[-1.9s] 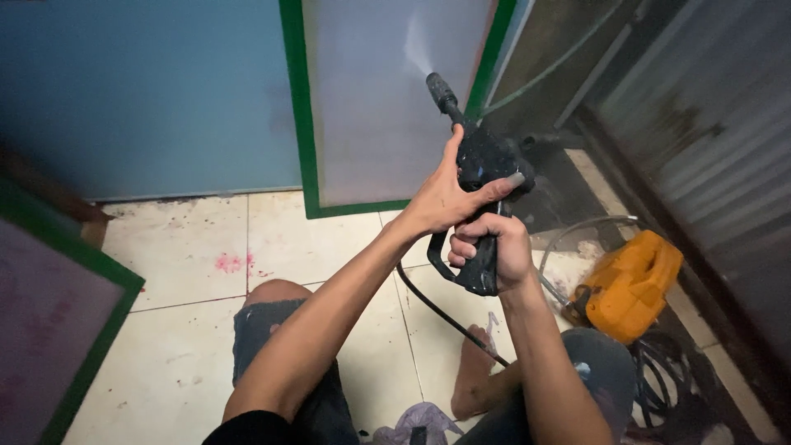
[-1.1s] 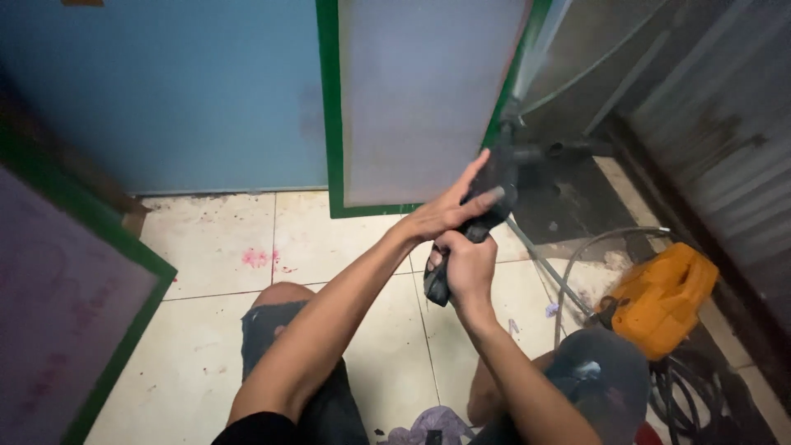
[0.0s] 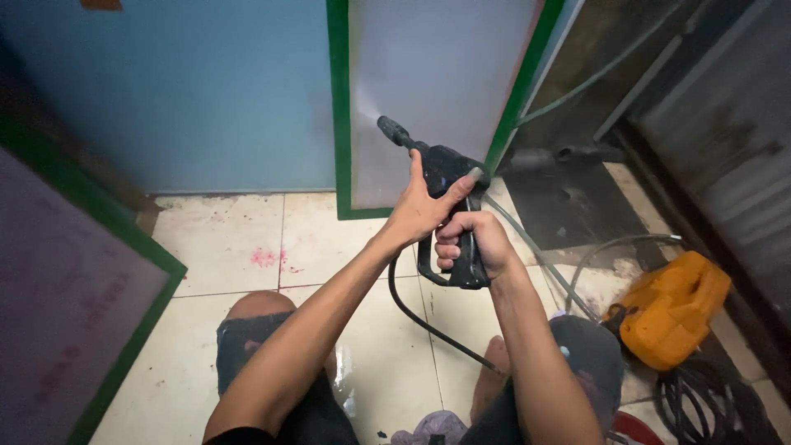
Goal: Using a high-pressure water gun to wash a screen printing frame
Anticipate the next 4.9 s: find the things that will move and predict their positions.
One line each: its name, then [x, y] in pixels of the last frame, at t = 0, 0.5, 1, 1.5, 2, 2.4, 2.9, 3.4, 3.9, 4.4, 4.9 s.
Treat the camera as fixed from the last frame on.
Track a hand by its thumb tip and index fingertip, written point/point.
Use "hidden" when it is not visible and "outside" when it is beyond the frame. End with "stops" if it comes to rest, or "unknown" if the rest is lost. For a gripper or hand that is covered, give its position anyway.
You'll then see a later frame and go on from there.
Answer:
black pressure washer spray gun: [447, 179] [407, 166] [432, 160] [494, 136] [530, 148] [531, 142] [476, 131] [430, 139] [479, 149] [525, 161] [552, 186]
left hand: [472, 174]/[413, 150] [443, 182]/[372, 113] [468, 177]/[413, 103] [519, 156]/[477, 87] [550, 170]/[528, 102] [561, 169]/[522, 88] [515, 159]/[441, 74] [472, 146]/[374, 93] [523, 162]/[452, 98] [562, 173]/[512, 107] [573, 202]/[551, 138]
right hand: [449, 235]/[438, 225] [378, 240]/[380, 236] [395, 225]/[398, 226] [447, 197]/[446, 198] [479, 200]/[479, 198] [480, 200]/[481, 194] [450, 214]/[441, 188] [428, 223]/[408, 195] [439, 222]/[438, 216] [477, 227]/[480, 220] [488, 232]/[496, 236]

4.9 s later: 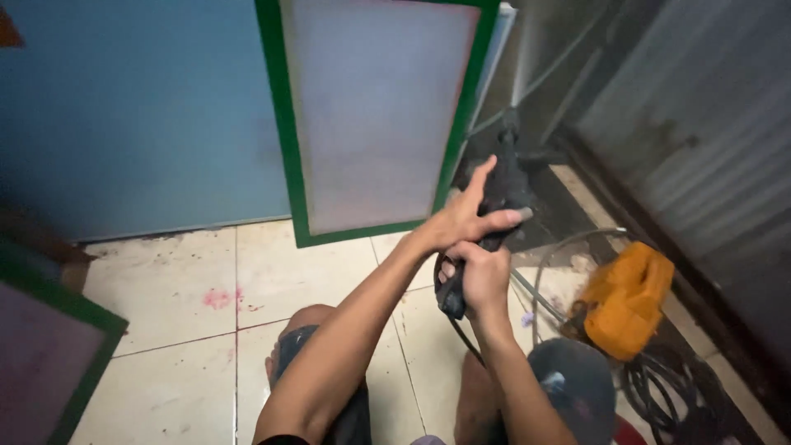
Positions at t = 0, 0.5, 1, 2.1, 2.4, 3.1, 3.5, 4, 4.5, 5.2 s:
black pressure washer spray gun: [501, 200] [471, 195] [422, 185] [348, 219] [385, 215] [454, 217] [484, 232] [459, 219] [420, 219] [347, 243]
left hand: [521, 216]/[494, 153] [509, 213]/[439, 150] [473, 200]/[378, 143] [384, 231]/[322, 177] [422, 229]/[363, 172] [493, 237]/[442, 176] [511, 254]/[479, 189] [509, 222]/[429, 184] [472, 218]/[372, 188] [385, 239]/[321, 217]
right hand: [445, 251]/[453, 255] [451, 262]/[440, 248] [425, 261]/[395, 235] [321, 282]/[322, 281] [350, 275]/[353, 280] [416, 267]/[416, 264] [437, 271]/[440, 274] [444, 275]/[449, 271] [426, 276]/[428, 272] [333, 302]/[337, 296]

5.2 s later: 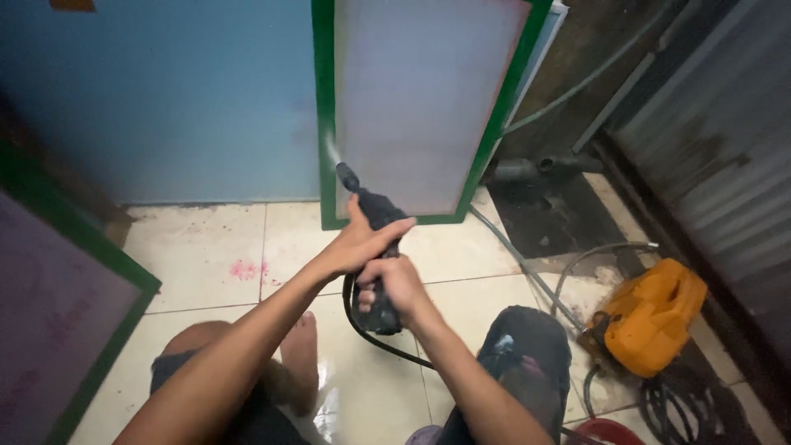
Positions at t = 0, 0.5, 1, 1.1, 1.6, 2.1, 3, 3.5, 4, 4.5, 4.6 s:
black pressure washer spray gun: [378, 222] [380, 215] [389, 222] [389, 222] [410, 222] [448, 221] [430, 217] [454, 205] [462, 237] [478, 240] [479, 240]
left hand: [418, 220]/[355, 196] [414, 216]/[359, 184] [428, 226]/[367, 194] [430, 226]/[370, 196] [452, 225]/[390, 197] [493, 228]/[424, 194] [468, 223]/[415, 186] [494, 206]/[432, 175] [415, 156]/[444, 159] [441, 160]/[452, 169] [439, 159]/[452, 171]
right hand: [359, 279]/[364, 273] [355, 272]/[355, 266] [365, 276]/[367, 271] [365, 280]/[366, 275] [389, 272]/[391, 269] [429, 271]/[435, 268] [397, 270]/[398, 269] [427, 257]/[433, 253] [437, 293]/[440, 269] [462, 295]/[461, 270] [458, 295]/[458, 270]

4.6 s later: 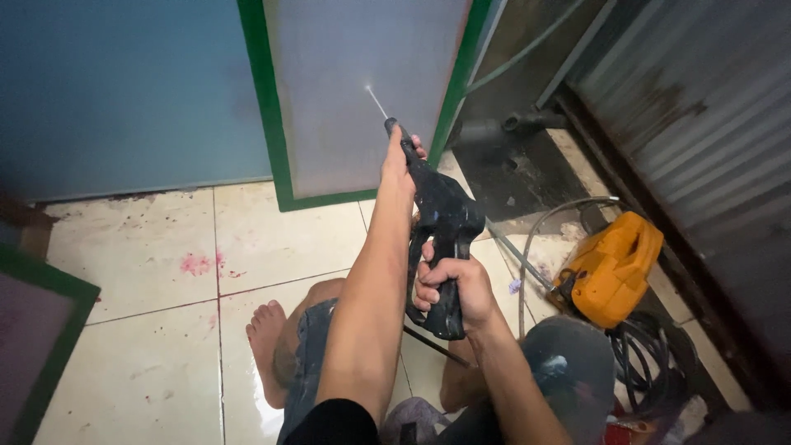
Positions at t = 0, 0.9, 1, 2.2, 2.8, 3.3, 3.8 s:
black pressure washer spray gun: [445, 213] [382, 182] [385, 182] [379, 194] stops
left hand: [398, 125]/[413, 137] [425, 201]/[367, 133] [422, 197]/[361, 136] [421, 208]/[357, 151] [423, 212]/[353, 154] stops
right hand: [425, 277]/[424, 250] [359, 245]/[359, 243] [360, 243]/[363, 247] [355, 259]/[355, 250] stops

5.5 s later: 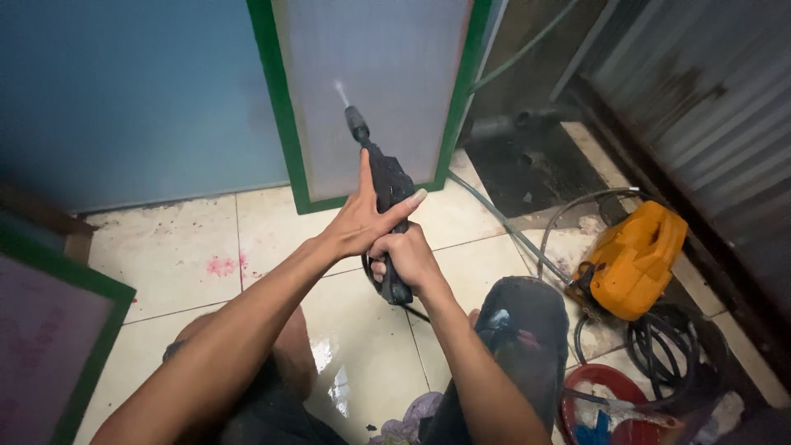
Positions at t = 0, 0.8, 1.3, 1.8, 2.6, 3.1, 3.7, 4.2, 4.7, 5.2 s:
black pressure washer spray gun: [391, 190] [389, 192] [388, 190] [377, 195] [373, 191] [394, 193] [404, 193] [401, 195] [405, 203] [409, 208]
left hand: [432, 202]/[366, 150] [424, 205]/[366, 151] [426, 205]/[365, 149] [412, 205]/[354, 157] [404, 205]/[350, 153] [423, 208]/[377, 153] [437, 207]/[384, 152] [433, 208]/[382, 155] [437, 210]/[387, 166] [444, 215]/[392, 168]
right hand: [375, 257]/[371, 247] [371, 255]/[370, 249] [372, 256]/[370, 249] [364, 258]/[364, 255] [358, 259]/[357, 254] [371, 256]/[371, 257] [383, 255]/[384, 252] [381, 257]/[382, 254] [386, 263]/[385, 258] [390, 265]/[389, 261]

